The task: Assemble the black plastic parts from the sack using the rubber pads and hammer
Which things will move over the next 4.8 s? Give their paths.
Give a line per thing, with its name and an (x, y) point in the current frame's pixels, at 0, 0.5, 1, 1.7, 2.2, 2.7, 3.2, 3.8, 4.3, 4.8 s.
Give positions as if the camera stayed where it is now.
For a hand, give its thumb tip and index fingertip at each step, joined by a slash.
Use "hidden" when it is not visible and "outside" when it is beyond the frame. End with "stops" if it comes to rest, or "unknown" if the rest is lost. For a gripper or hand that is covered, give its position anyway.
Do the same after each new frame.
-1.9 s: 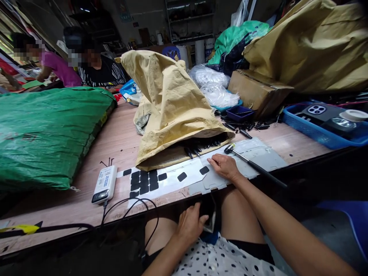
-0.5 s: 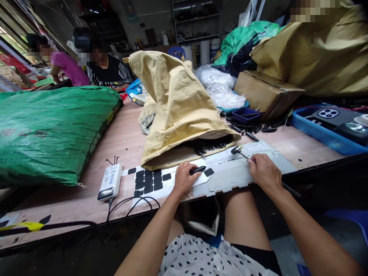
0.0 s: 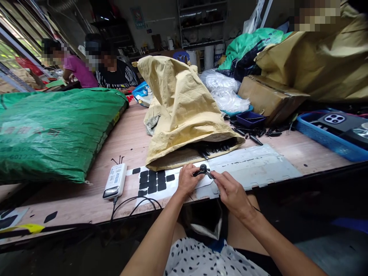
small mallet with black handle: (229, 191) (237, 182) (265, 172) stops
black plastic part: (199, 172) (201, 172) (200, 169) (201, 170) (204, 173) (204, 174) (207, 178) hidden hidden hidden
left hand: (203, 175)/(204, 172) (203, 174)/(204, 171) (200, 172)/(201, 168) (198, 173)/(201, 170) (201, 171)/(202, 175) (202, 172)/(202, 176) (207, 181)/(208, 179) (220, 194)/(216, 195) (205, 154)/(201, 156) (204, 173)/(203, 170)
right hand: (219, 180)/(211, 172) (228, 175)/(222, 167) (228, 167)/(227, 161) (207, 171)/(206, 175) (207, 175)/(209, 176) (209, 175)/(211, 176) (221, 164)/(222, 166) (220, 164)/(222, 167) (221, 162)/(223, 167) (250, 162)/(254, 158)

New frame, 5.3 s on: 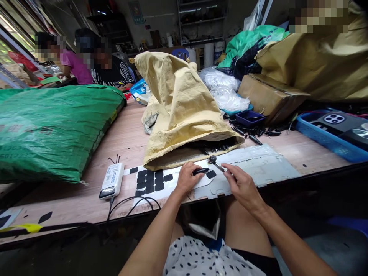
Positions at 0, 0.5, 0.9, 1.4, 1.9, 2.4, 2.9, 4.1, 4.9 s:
small mallet with black handle: (235, 180) (229, 185) (264, 174) (272, 171) stops
left hand: (203, 173)/(204, 169) (203, 173)/(204, 169) (202, 173)/(203, 169) (203, 171)/(203, 170) (201, 172)/(202, 172) (201, 169)/(203, 172) (201, 170)/(203, 174) (204, 174)/(203, 171) (203, 177)/(204, 177)
right hand: (228, 172)/(222, 165) (221, 179)/(213, 170) (253, 166)/(249, 160) (214, 170)/(214, 168) (205, 172)/(209, 176) (204, 174)/(208, 174) (204, 174)/(208, 176) (203, 174)/(206, 174) (203, 176)/(208, 180)

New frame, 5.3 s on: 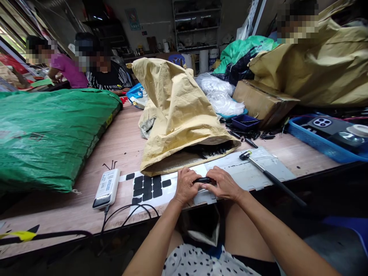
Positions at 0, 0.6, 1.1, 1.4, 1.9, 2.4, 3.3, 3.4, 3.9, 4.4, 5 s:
small mallet with black handle: (269, 175) (269, 175) (269, 175) (269, 175) (268, 176) (263, 174) (227, 190) (228, 188) (260, 179) stops
black plastic part: (204, 180) (202, 180) (216, 226) hidden hidden hidden hidden hidden hidden hidden hidden
black plastic part: hidden hidden hidden hidden hidden (201, 175) (197, 175) (198, 175) (200, 175) (192, 170) (199, 175)
left hand: (202, 182)/(203, 181) (202, 183)/(203, 178) (217, 228)/(217, 225) (214, 231)/(214, 219) (201, 155)/(204, 155) (203, 177)/(202, 172) (200, 177)/(200, 175) (200, 178)/(200, 174) (202, 178)/(200, 174) (197, 173)/(194, 170) (201, 178)/(198, 174)
right hand: (202, 185)/(209, 184) (216, 168)/(218, 169) (216, 168)/(218, 169) (217, 168)/(218, 169) (245, 161)/(246, 158) (251, 164)/(250, 163) (213, 181)/(205, 171) (214, 180)/(206, 170) (245, 166)/(240, 158) (216, 175)/(213, 166) (206, 179)/(207, 178)

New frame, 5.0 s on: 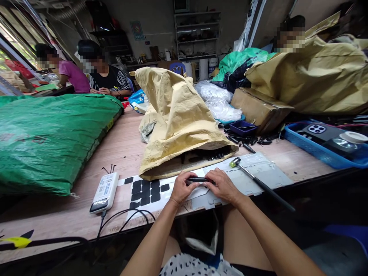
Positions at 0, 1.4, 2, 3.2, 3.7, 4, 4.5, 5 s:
black plastic part: (198, 179) (204, 181) (208, 190) hidden hidden hidden hidden hidden
left hand: (199, 183)/(197, 178) (198, 179)/(199, 188) (210, 195)/(211, 194) (196, 162)/(195, 157) (202, 181)/(200, 176) stops
right hand: (205, 183)/(206, 183) (208, 183)/(211, 182) (216, 173)/(218, 175) (217, 172)/(219, 175) (225, 168)/(225, 169) (244, 170)/(246, 167) stops

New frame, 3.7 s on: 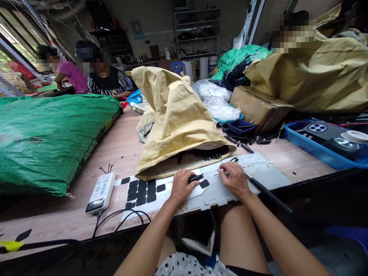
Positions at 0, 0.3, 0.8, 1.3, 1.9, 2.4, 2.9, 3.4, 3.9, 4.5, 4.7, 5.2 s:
right hand: (222, 169)/(222, 169) (241, 170)/(243, 167) (241, 171)/(243, 169) (241, 171)/(243, 168) (241, 171)/(243, 168) (241, 171)/(243, 168) (241, 171)/(243, 168) (241, 171)/(243, 168) (241, 171)/(243, 168) (235, 168)/(241, 161) (203, 165)/(203, 146) (220, 131)/(229, 102)

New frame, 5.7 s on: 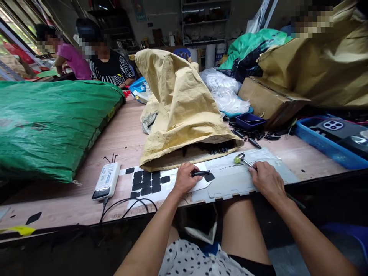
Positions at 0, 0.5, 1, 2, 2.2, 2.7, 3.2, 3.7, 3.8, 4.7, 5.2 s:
small mallet with black handle: (265, 178) (219, 193) (236, 185) (271, 173) (271, 173) (271, 173) (271, 173) (271, 173) (271, 173) (229, 192) (228, 192)
black plastic part: (200, 173) (197, 172) (200, 173) (200, 172) (200, 171) (221, 217) hidden hidden hidden hidden hidden
black plastic part: hidden hidden hidden hidden hidden hidden hidden hidden (193, 162) (198, 175) (197, 175)
left hand: (200, 176)/(200, 172) (200, 176)/(199, 176) (199, 176)/(200, 173) (200, 174)/(199, 172) (200, 173)/(199, 172) (215, 214)/(216, 210) (220, 216)/(220, 208) unknown
right hand: (251, 168)/(253, 168) (211, 183)/(203, 173) (228, 175)/(223, 166) (224, 152)/(223, 146) (231, 141)/(224, 144) (230, 160)/(230, 161) (229, 161)/(229, 162) (231, 161)/(229, 162) (233, 160)/(231, 160) (218, 181)/(210, 172) (217, 181)/(210, 172)

